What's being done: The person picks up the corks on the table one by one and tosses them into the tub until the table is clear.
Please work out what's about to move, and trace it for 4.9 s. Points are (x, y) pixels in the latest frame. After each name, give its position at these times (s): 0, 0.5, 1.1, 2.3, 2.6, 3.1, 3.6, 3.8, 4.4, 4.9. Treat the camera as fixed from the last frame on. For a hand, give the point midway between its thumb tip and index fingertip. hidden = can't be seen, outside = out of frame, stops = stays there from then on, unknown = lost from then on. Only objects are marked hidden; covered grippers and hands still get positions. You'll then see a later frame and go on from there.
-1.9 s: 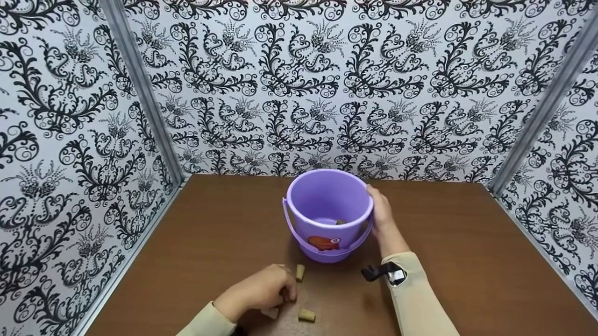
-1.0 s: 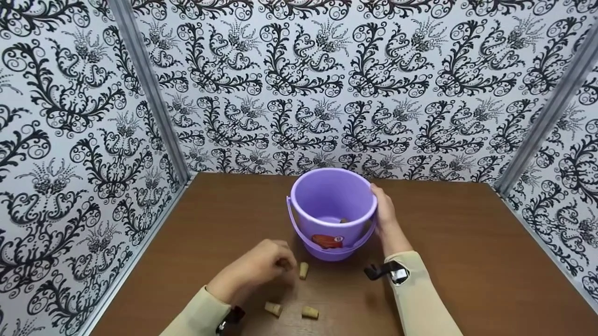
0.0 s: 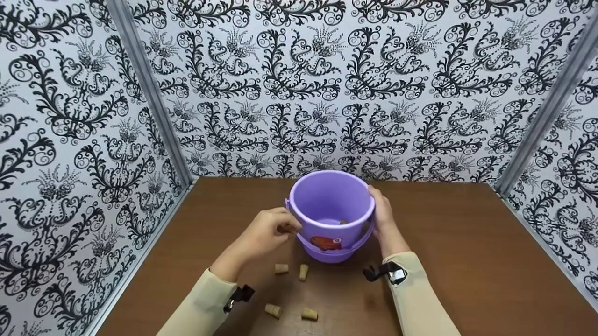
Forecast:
small tan cork: (287, 229) (292, 222) (296, 213) (310, 199) (315, 195) (318, 191) (318, 186) (322, 186) (326, 189) hidden
left hand: (297, 235) (303, 228) (305, 219) (320, 206) (324, 202) (326, 199) (326, 193) (330, 193) (333, 196) (337, 198)

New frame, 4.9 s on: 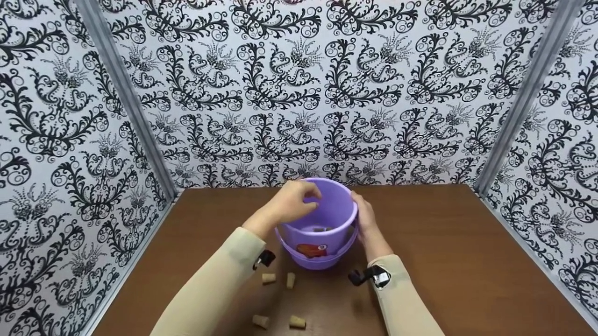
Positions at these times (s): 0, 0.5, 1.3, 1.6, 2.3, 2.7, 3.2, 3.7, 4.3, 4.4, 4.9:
left hand: (320, 205) (298, 207) (278, 267) (274, 284) (273, 312) (271, 320) (268, 327) (266, 326) stops

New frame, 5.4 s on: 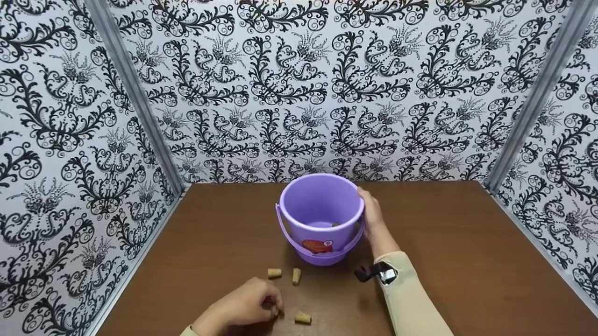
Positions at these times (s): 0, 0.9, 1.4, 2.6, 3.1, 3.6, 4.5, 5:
small tan cork: (274, 310) (283, 297) (288, 281) (301, 245) (300, 225) (303, 210) (320, 192) (322, 192)
left hand: (276, 314) (287, 301) (291, 285) (306, 251) (307, 231) (308, 216) (325, 199) (326, 198)

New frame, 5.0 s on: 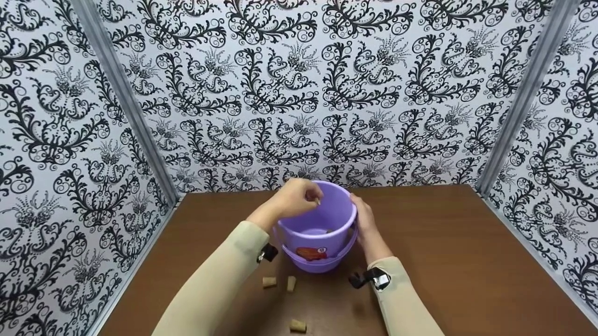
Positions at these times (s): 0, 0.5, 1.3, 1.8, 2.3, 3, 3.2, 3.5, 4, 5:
left hand: (319, 205) (316, 202) (308, 228) (313, 269) (310, 294) (304, 312) (306, 316) (306, 321) (306, 326) (305, 331)

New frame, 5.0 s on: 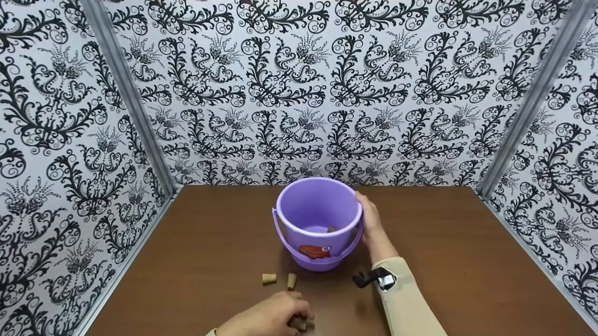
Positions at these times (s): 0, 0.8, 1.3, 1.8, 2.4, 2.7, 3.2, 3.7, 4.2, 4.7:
small tan cork: (299, 324) (299, 324) (298, 325) (296, 325) (298, 327) (299, 326) (298, 299) (301, 281) (298, 263) (297, 245)
left hand: (305, 330) (306, 333) (305, 334) (303, 335) outside (307, 335) (302, 306) (307, 288) (304, 269) (303, 249)

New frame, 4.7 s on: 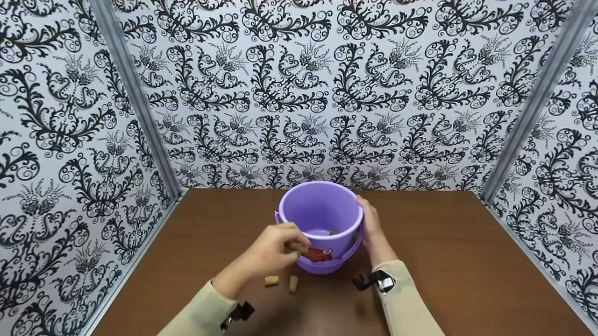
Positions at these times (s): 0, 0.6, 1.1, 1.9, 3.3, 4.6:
small tan cork: (299, 247) (297, 219) (304, 206) (315, 195) hidden hidden
left hand: (305, 251) (303, 224) (309, 211) (320, 201) (313, 205) (301, 241)

